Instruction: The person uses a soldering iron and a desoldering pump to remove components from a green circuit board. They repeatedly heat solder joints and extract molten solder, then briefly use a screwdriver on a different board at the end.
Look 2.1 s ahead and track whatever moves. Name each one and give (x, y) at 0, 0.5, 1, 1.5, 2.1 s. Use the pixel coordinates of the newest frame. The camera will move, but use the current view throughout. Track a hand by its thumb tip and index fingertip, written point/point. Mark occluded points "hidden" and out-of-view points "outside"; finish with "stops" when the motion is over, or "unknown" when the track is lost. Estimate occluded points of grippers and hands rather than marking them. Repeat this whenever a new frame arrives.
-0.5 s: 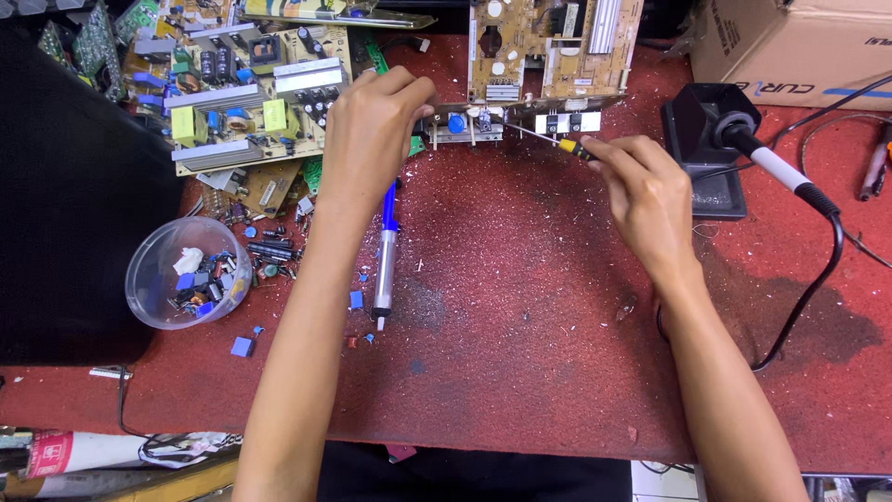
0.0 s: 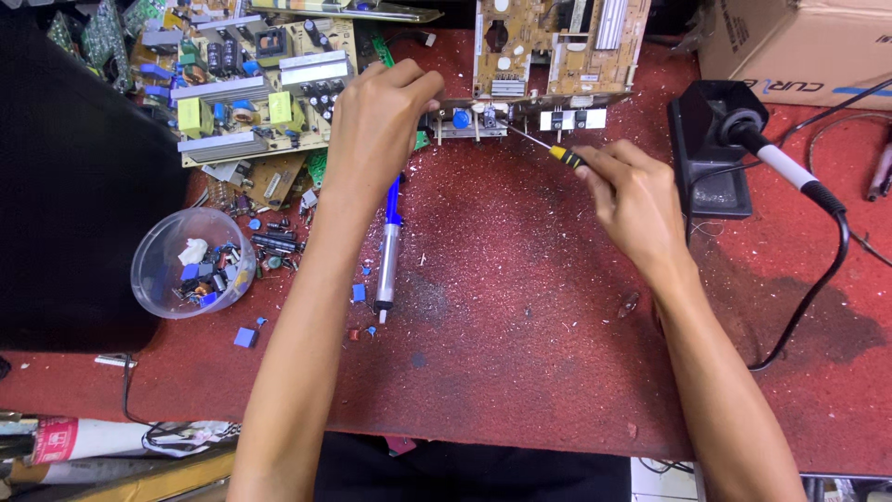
yellow and black screwdriver: (557, 152) (561, 148) (554, 143) (554, 143) (559, 130)
right hand: (580, 171)/(575, 148) (590, 163)/(576, 142) (579, 159)/(573, 137) (576, 152)/(574, 142) (603, 142)/(577, 119)

